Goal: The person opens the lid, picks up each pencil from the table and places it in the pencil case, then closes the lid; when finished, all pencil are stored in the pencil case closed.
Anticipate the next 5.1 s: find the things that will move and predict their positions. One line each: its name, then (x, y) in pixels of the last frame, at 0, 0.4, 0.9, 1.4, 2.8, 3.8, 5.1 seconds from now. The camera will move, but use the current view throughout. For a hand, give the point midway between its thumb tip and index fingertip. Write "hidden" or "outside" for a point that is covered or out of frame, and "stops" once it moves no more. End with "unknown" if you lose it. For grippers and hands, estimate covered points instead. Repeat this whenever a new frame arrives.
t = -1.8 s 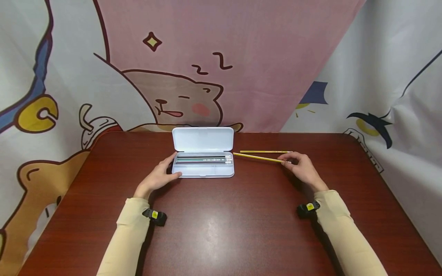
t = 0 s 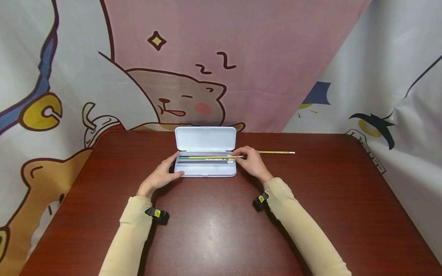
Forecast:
right hand: (239, 157) (230, 156) (231, 155) (242, 153) (284, 149) (292, 153) (289, 156)

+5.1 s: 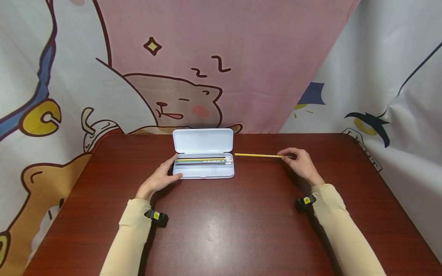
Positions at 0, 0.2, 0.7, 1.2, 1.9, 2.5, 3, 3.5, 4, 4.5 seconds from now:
yellow pencil: (262, 156) (259, 156) (241, 157) (227, 158) (213, 157) (204, 157) stops
right hand: (286, 156) (281, 157) (264, 158) (251, 157) (237, 155) (228, 156) (227, 155) (236, 143) (236, 133) (236, 138)

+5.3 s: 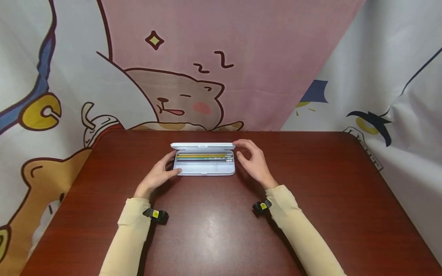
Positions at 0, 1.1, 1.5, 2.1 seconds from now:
right hand: (241, 149) (235, 165) (233, 167) unknown

